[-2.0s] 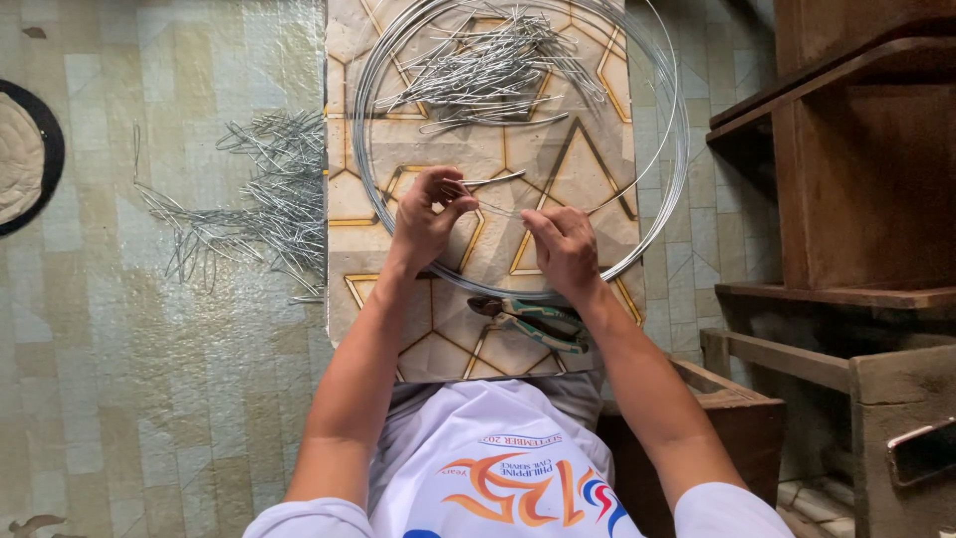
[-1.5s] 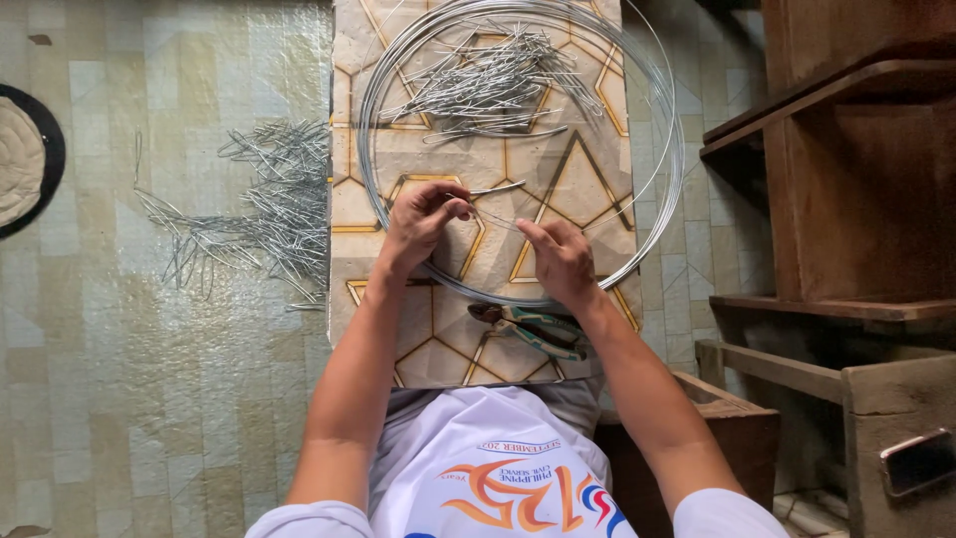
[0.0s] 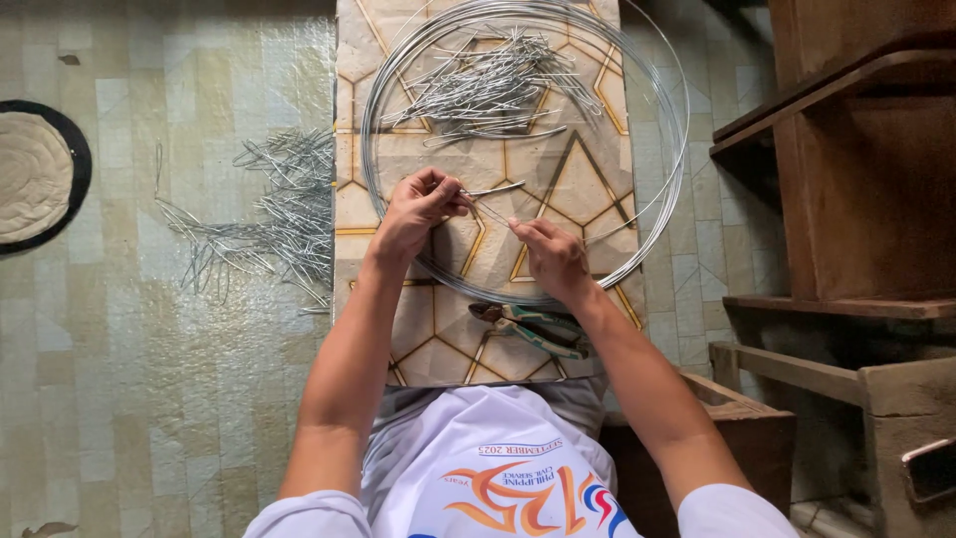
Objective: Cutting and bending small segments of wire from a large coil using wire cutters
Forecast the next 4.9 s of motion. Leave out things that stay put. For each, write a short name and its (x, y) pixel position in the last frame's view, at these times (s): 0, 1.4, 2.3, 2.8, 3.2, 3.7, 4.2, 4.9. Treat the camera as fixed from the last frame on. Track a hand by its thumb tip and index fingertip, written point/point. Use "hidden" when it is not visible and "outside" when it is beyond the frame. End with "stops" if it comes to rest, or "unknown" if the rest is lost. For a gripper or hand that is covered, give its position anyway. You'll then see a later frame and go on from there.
short silver wire segment: (484, 208) (486, 214) (472, 198) (465, 194) (468, 193) hidden hidden hidden
left hand: (455, 179)/(457, 186) (464, 191)/(478, 201) (490, 205)/(499, 207) (487, 198)/(495, 196) (488, 207)/(495, 211) (501, 214)/(507, 210) (498, 208)/(498, 217) (507, 220)/(497, 232)
right hand: (523, 234)/(506, 230) (521, 234)/(507, 226) (542, 235)/(519, 225) (517, 226)/(527, 195) (462, 192)/(457, 194) (461, 197)/(461, 209) (460, 200)/(460, 214) (466, 217)/(469, 227)

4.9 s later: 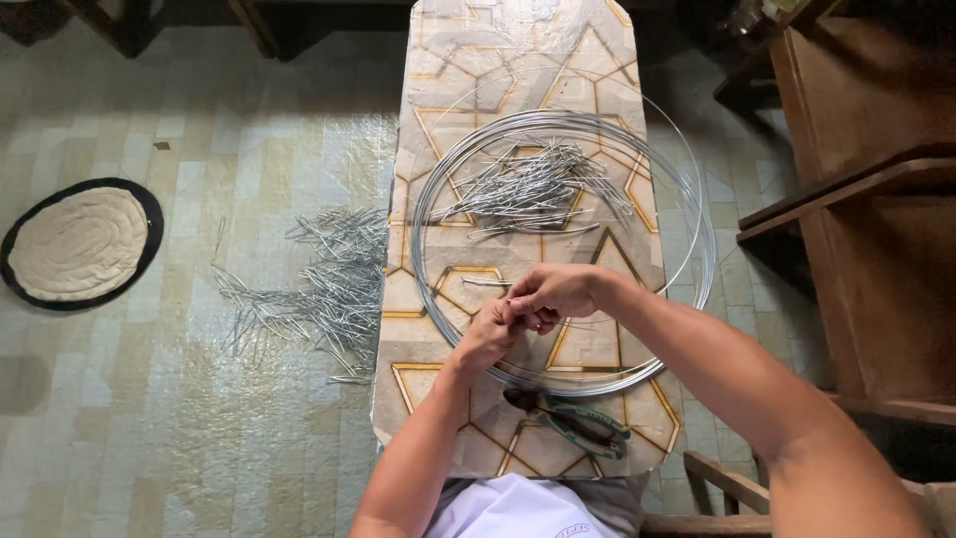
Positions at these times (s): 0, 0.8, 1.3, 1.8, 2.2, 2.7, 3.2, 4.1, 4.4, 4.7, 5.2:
short silver wire segment: hidden hidden (521, 297) (516, 290) (516, 292) (513, 296) (549, 310) (549, 315) stops
left hand: (549, 318)/(540, 330) (546, 314)/(548, 322) (542, 303)/(545, 292) (513, 282)/(514, 275) (520, 288)/(518, 283) (503, 280)/(506, 277) (539, 309)/(546, 306) (527, 317)/(542, 313) (515, 322)/(537, 312) (514, 321)/(521, 318) (525, 324)/(528, 319)
right hand: (507, 310)/(509, 319) (506, 304)/(507, 311) (529, 297)/(513, 277) (519, 304)/(514, 284) (530, 295)/(524, 297) (557, 310)/(554, 291) (563, 314)/(562, 305) (569, 320)/(568, 320) (568, 322)/(565, 323) stops

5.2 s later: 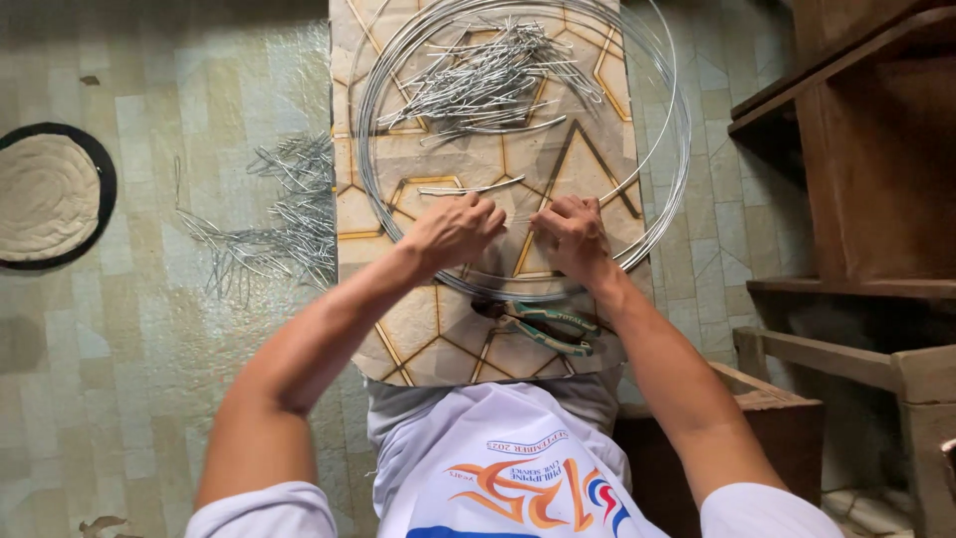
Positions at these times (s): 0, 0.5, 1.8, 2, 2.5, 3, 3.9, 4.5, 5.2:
green-handled wire cutters: (535, 321) (535, 321) (535, 321) (535, 321) (535, 321) (535, 321) (535, 321) (534, 291) (550, 246)
short silver wire segment: (508, 221) (516, 216) (477, 207) (477, 206) (476, 206) (475, 207) (473, 207) (471, 211) (464, 206)
left hand: (487, 228)/(491, 222) (514, 224)/(507, 221) (509, 231)/(501, 215) (509, 230)/(502, 214) (510, 229)/(503, 213) (510, 232)/(501, 217) (505, 238)/(503, 214) (506, 216)/(503, 216) (501, 202)/(496, 207)
right hand: (536, 228)/(534, 229) (526, 223)/(524, 212) (506, 428)/(478, 420) (512, 430)/(482, 421) (525, 537)/(485, 508) (484, 458)/(448, 443) (486, 325)/(496, 298) (546, 305)/(538, 310) (554, 257)/(542, 262)

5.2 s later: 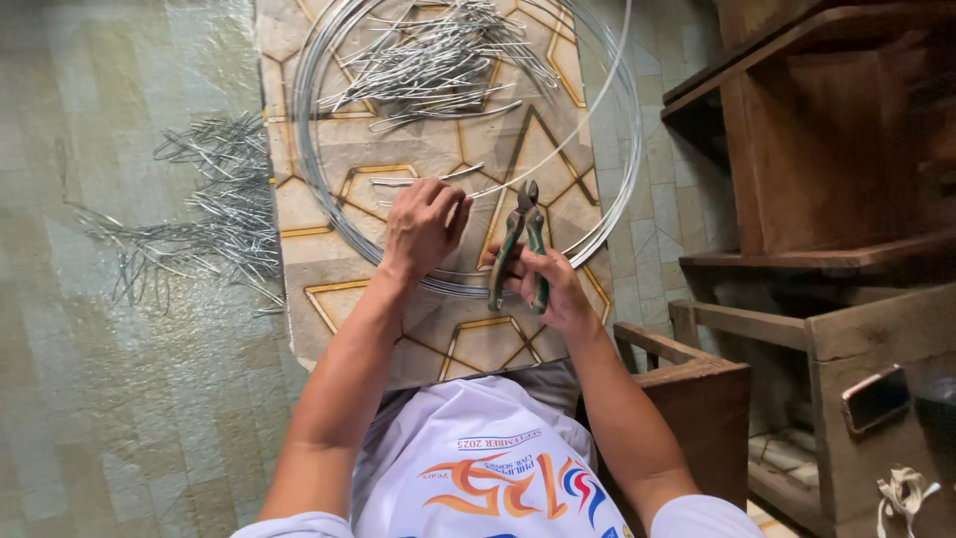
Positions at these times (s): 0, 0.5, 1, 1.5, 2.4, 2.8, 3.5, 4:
green-handled wire cutters: (521, 242) (498, 260) (477, 270) (494, 261) (494, 262) (507, 254) (508, 255) (502, 249)
right hand: (523, 252)/(511, 258) (509, 268)/(511, 277) (491, 274)/(504, 282) (511, 283)/(521, 279) (509, 276)/(518, 276) (526, 276)/(534, 233) (530, 275)/(534, 253) (506, 282)/(530, 268)

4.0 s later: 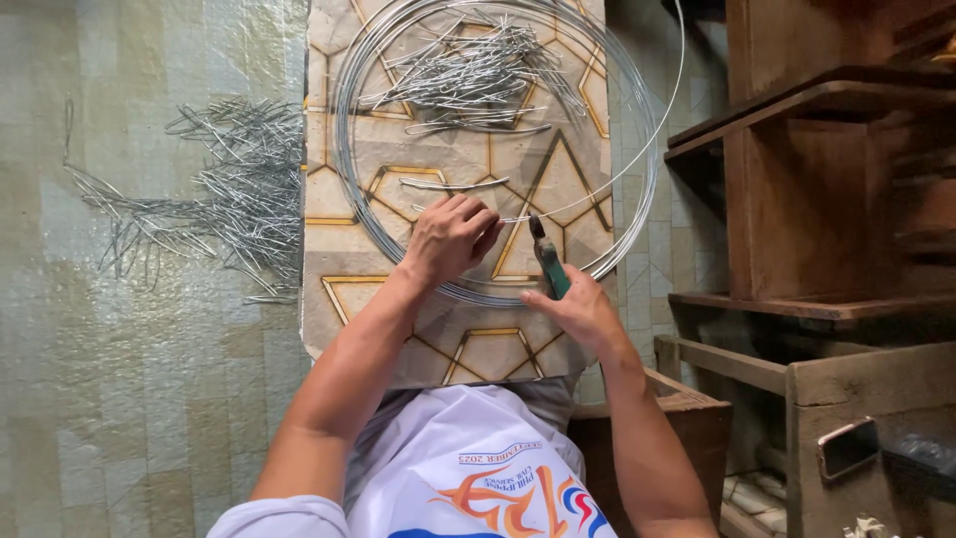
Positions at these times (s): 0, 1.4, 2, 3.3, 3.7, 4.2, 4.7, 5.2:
left hand: (498, 221)/(495, 222) (545, 215)/(541, 215) (542, 221)/(551, 219) (491, 235)/(496, 233) (493, 238)/(505, 229) (514, 228)/(516, 228) (519, 234)/(525, 233) (517, 235)/(524, 233)
right hand: (521, 295)/(543, 285) (526, 281)/(542, 291) (529, 282)/(542, 288) (531, 293)/(537, 300) (540, 302)/(548, 308) (538, 300)/(541, 294) (543, 293)/(543, 279) (542, 292)/(546, 283)

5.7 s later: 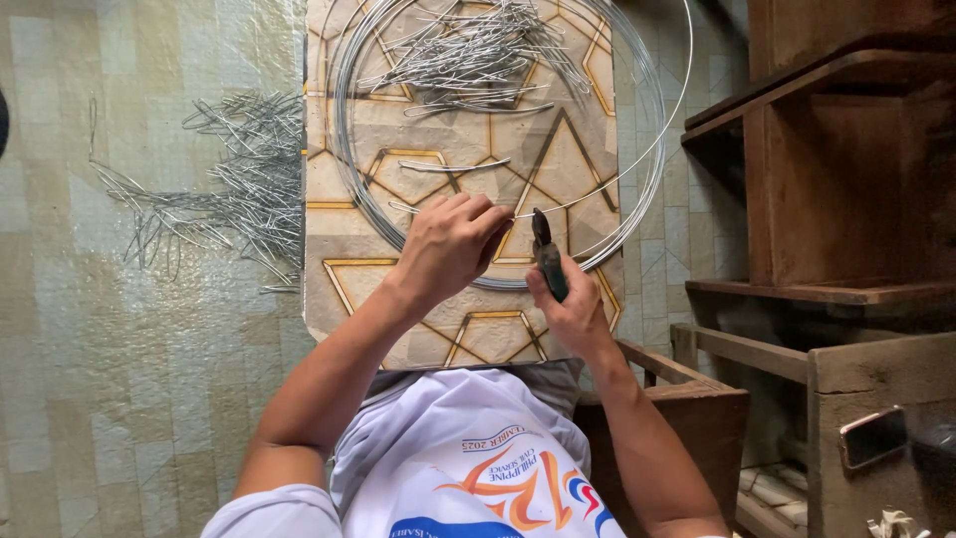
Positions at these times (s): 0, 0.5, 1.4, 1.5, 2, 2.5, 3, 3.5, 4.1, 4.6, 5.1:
green-handled wire cutters: (548, 256) (535, 256) (543, 258) (541, 258) (543, 258) (538, 255) (532, 256) (528, 255) (542, 271) (550, 281) (551, 281)
short silver wire segment: (453, 214) (446, 213) (450, 221) (450, 221) (451, 218) (448, 219) (449, 219) (446, 221) (448, 225) (451, 235) (461, 249)
left hand: (504, 220)/(507, 218) (495, 223)/(492, 225) (500, 226)/(498, 230) (498, 226)/(496, 230) (501, 225)/(498, 228) (497, 223)/(493, 228) (495, 222)/(488, 229) (488, 225)/(483, 230) (490, 228)/(486, 234) (491, 240)/(490, 248) (498, 261)/(499, 255)
right hand: (526, 274)/(534, 281) (518, 273)/(536, 293) (526, 274)/(541, 296) (524, 278)/(537, 300) (525, 276)/(539, 303) (513, 282)/(526, 296) (514, 276)/(530, 289) (511, 270)/(527, 286) (525, 290)/(534, 290) (543, 302)/(541, 301) (531, 310)/(556, 323)

